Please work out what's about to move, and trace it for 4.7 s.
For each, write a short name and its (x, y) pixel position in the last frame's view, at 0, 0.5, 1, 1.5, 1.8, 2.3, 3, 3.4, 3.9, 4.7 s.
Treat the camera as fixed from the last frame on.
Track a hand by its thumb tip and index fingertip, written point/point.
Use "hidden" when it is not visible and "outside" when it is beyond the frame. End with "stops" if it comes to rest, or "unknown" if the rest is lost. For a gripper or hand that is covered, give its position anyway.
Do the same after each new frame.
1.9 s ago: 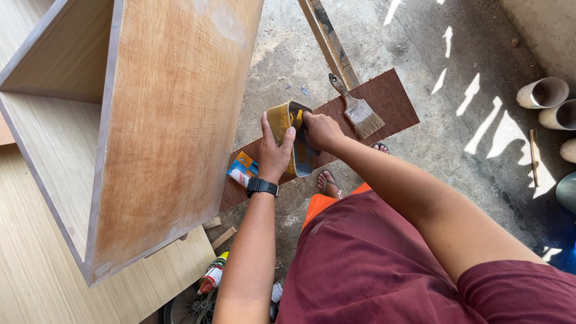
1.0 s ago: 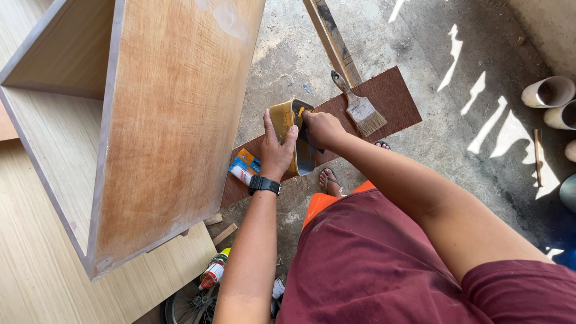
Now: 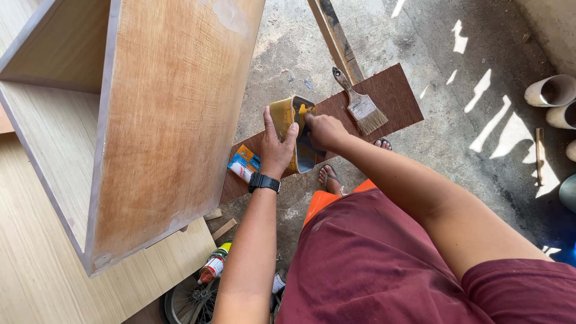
paint-stained plastic tub: (294, 132) (295, 131) (295, 132) (294, 136) (297, 129) (298, 124) (307, 123) (306, 121) (303, 124) (300, 124)
flat black scraper: (313, 144) (311, 147) (311, 156) (316, 142) (320, 142) (314, 144) (319, 152) (318, 151) (314, 148) (310, 146)
left hand: (295, 125)/(266, 106) (296, 125)/(266, 107) (296, 126)/(267, 107) (296, 134)/(263, 110) (298, 141)/(271, 117) (305, 135)/(273, 113) (308, 133)/(282, 111) (310, 126)/(284, 106) (303, 129)/(277, 110) (303, 130)/(276, 112)
right hand: (309, 134)/(310, 126) (308, 138)/(310, 131) (307, 144)/(307, 138) (312, 139)/(308, 126) (319, 137)/(322, 127) (316, 142)/(313, 128) (319, 144)/(320, 134) (319, 142)/(321, 134) (315, 139)/(316, 132) (309, 138)/(307, 131)

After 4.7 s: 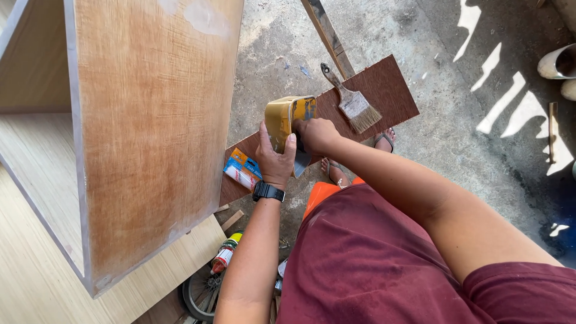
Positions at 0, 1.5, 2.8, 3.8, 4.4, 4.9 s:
paint-stained plastic tub: (290, 129) (245, 133) (279, 59) (314, 91) (284, 89) (297, 69)
flat black scraper: (303, 148) (308, 129) (316, 135) stops
left hand: (292, 134)/(264, 118) (257, 143)/(219, 132) (193, 117)/(237, 97) (271, 111)/(281, 97) (238, 94)/(250, 84) (254, 100)/(230, 68)
right hand: (302, 139)/(300, 131) (307, 127)/(303, 110) (312, 58)/(307, 72) (337, 56)/(326, 55) (310, 51)/(302, 66) (306, 91)/(285, 110)

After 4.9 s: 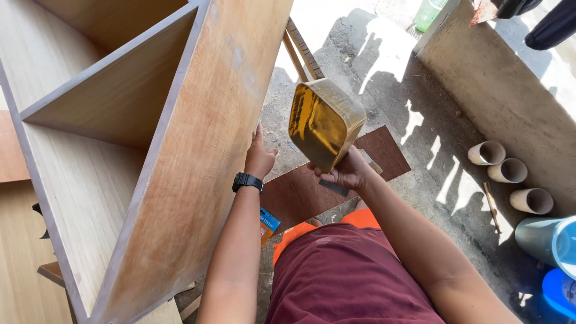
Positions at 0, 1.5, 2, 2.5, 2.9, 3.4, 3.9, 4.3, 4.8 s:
paint-stained plastic tub: (326, 124) (328, 192) (326, 193) (327, 193) (326, 192) (328, 192) (328, 190) (322, 189) (329, 186)
left hand: (277, 150)/(259, 123) (297, 196)/(287, 186) (288, 185)/(291, 182) (288, 185)/(291, 183) (289, 184)/(291, 182) (288, 185)/(290, 181) (288, 183)/(291, 178) (286, 183)/(291, 180) (292, 181)/(294, 175)
right hand: (331, 142)/(312, 156) (299, 190)/(301, 187) (297, 187)/(299, 187) (294, 187)/(299, 188) (294, 187)/(298, 186) (295, 186)/(297, 185) (303, 181)/(307, 182) (305, 148)/(304, 131) (294, 183)/(296, 185)

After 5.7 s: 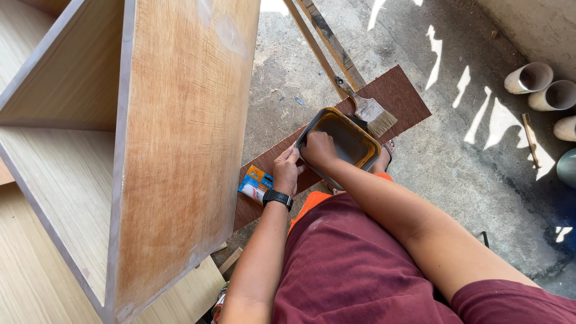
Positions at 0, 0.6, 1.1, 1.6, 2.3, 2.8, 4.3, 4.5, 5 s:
right hand: (304, 144)/(308, 146) (289, 99)/(291, 103) (301, 149)/(302, 150) (295, 149)/(299, 149) (298, 144)/(303, 146) (299, 140)/(303, 142) (307, 126)/(306, 130) (308, 153)/(310, 152) (307, 150)/(309, 151)

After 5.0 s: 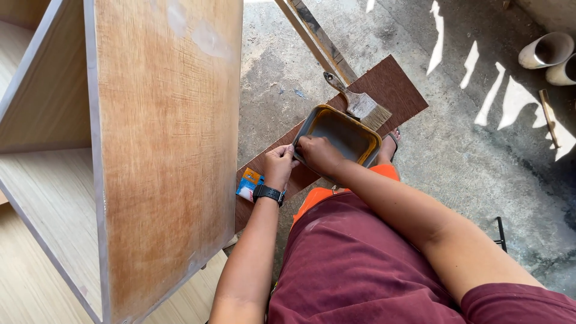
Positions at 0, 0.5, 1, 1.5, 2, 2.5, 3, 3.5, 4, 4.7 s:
paint-stained plastic tub: (337, 144) (337, 144) (335, 141) (336, 138) (322, 126) (331, 132) (330, 131) (330, 132) (333, 133) (326, 133)
left hand: (291, 146)/(296, 145) (291, 148)/(296, 148) (290, 149)/(295, 148) (292, 151)/(297, 149) (295, 158)/(298, 156) (299, 163)/(299, 155) (301, 166)/(301, 159) stops
right hand: (299, 149)/(302, 149) (300, 146)/(303, 147) (300, 143)/(304, 145) (309, 144)/(314, 144) (277, 108)/(271, 95) (304, 157)/(304, 156) (304, 156)/(304, 158) (304, 156)/(308, 156) (306, 159)/(308, 159) (300, 150)/(303, 155)

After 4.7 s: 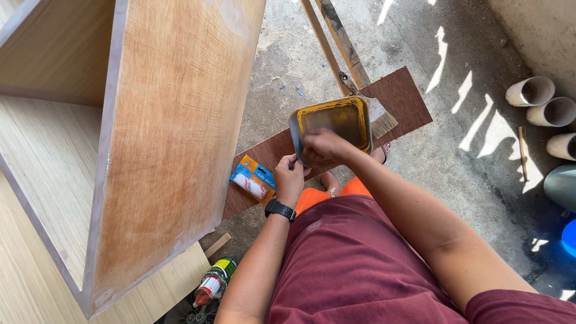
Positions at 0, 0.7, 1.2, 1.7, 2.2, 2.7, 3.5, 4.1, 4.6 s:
paint-stained plastic tub: (331, 131) (318, 136) stops
left hand: (300, 160)/(301, 155) (284, 163)/(286, 157) (292, 101)/(304, 87) (314, 82)/(325, 77) (306, 61)/(315, 57) (296, 55)/(301, 50) (280, 66)/(288, 65) (278, 78)/(281, 70) (276, 98)/(273, 88)
right hand: (303, 144)/(305, 150) (309, 74)/(304, 76) (291, 100)/(300, 91) (317, 87)/(296, 61) (316, 70)/(290, 42) (306, 61)/(290, 41) (310, 76)/(313, 82) (314, 84)/(315, 89) (303, 144)/(302, 144)

